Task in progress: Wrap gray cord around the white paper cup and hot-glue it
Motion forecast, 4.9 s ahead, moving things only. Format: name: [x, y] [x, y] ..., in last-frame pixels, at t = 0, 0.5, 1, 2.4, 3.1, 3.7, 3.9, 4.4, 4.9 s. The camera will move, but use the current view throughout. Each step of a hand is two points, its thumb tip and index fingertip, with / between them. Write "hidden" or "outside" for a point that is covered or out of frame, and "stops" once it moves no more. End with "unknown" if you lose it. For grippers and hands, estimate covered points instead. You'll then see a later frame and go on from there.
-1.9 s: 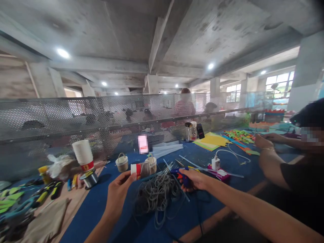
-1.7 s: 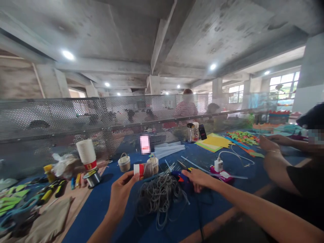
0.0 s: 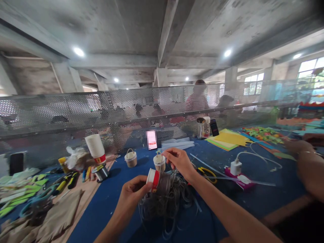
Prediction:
left hand: [153, 183]/[153, 185] [152, 184]/[153, 186] [151, 184]/[151, 186] [154, 187]/[152, 189] [153, 188]/[152, 191] [152, 186]/[151, 188] [151, 182]/[152, 183] [147, 178]/[153, 177] [151, 182]/[155, 180]
right hand: [164, 153]/[163, 156] [166, 154]/[165, 158] [170, 154]/[169, 158] [171, 154]/[171, 160] [166, 161]/[166, 166] [162, 173]/[163, 175] [163, 169]/[164, 172] [165, 166]/[165, 169] [165, 166]/[164, 169]

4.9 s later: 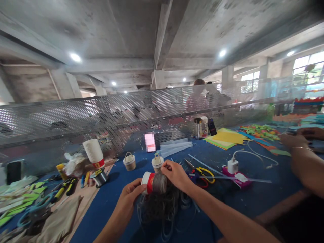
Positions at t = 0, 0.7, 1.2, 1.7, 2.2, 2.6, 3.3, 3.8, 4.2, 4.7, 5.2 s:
left hand: [148, 184]/[152, 183] [152, 187]/[152, 191] [152, 187]/[153, 192] [149, 184]/[153, 185] [149, 183]/[152, 183] [153, 187]/[151, 181] [153, 188]/[151, 183] [154, 190]/[153, 183] [153, 189]/[152, 184] [151, 186]/[150, 181] [148, 184]/[148, 177]
right hand: [162, 168]/[162, 171] [162, 167]/[162, 170] [162, 170]/[161, 174] [161, 165]/[157, 172] [159, 172]/[158, 173] [160, 170]/[158, 171] [160, 169]/[159, 172] [161, 168]/[160, 171] [161, 169]/[160, 171] [159, 175]/[158, 176] [200, 171]/[198, 171]

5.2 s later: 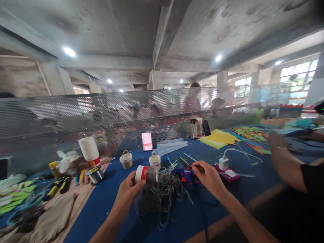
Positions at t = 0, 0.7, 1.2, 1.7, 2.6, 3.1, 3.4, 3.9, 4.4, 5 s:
white paper cup with red band: [147, 174] [145, 175] [145, 181] [147, 176] [145, 171] [137, 170] stops
blue hot glue gun: [185, 175] [185, 177] [181, 169] [175, 158] [162, 158] [159, 164] [159, 165] [157, 171] stops
left hand: [146, 179]/[145, 173] [146, 180]/[145, 172] [148, 187]/[146, 178] [150, 181]/[147, 173] [148, 175]/[144, 168] [140, 171]/[137, 166] [142, 172]/[138, 166] [142, 173]/[138, 166] [142, 173]/[137, 165] [139, 173]/[137, 165]
right hand: [194, 167]/[192, 168] [185, 178]/[192, 183] unknown

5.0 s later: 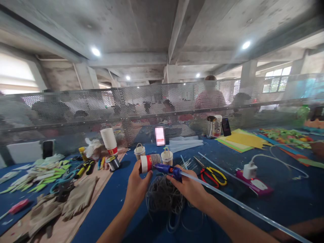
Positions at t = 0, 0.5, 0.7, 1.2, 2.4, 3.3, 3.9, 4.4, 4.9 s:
blue hot glue gun: [170, 171] [170, 170] [170, 171] [170, 170] [171, 168] [172, 166] stops
left hand: [152, 168]/[150, 159] [146, 165]/[150, 158] [146, 165]/[149, 158] [146, 165]/[149, 159] [149, 166]/[152, 160] [151, 168]/[152, 165] [151, 169]/[152, 171] [152, 170]/[155, 168] [151, 169]/[153, 167]
right hand: [169, 177]/[171, 171] [169, 177]/[171, 171] [169, 177]/[171, 171] [169, 177]/[171, 171] [171, 175]/[172, 166] [172, 172]/[174, 169] stops

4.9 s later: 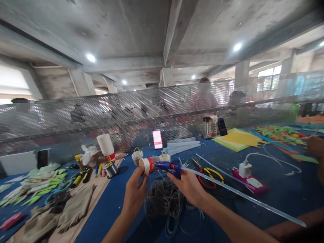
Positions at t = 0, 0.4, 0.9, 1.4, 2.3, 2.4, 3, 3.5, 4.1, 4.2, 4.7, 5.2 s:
white paper cup with red band: [149, 165] [149, 164] [149, 167] [150, 170] [147, 169] [147, 169] [150, 170] [152, 171] [159, 176] [159, 177] [162, 180] [162, 181]
blue hot glue gun: [170, 167] [168, 170] [178, 161] [177, 169] [178, 171] [178, 177] [183, 184] stops
left hand: [148, 173]/[150, 172] [147, 170]/[148, 166] [145, 170]/[148, 165] [147, 171]/[150, 165] [142, 172]/[146, 165] [142, 172]/[146, 164] [146, 172]/[150, 165] [147, 171]/[151, 166] [157, 177]/[160, 173] [157, 177]/[160, 172] [160, 180]/[162, 174] [160, 181]/[164, 176]
right hand: [170, 173]/[170, 171] [168, 177]/[168, 174] [174, 169]/[178, 173] [175, 175]/[178, 181] [175, 170]/[175, 176] [175, 172]/[174, 180] [176, 172]/[183, 179] [164, 172]/[166, 174] [163, 165]/[163, 167] [163, 165]/[163, 168] [164, 164]/[164, 166] [166, 163]/[166, 165]

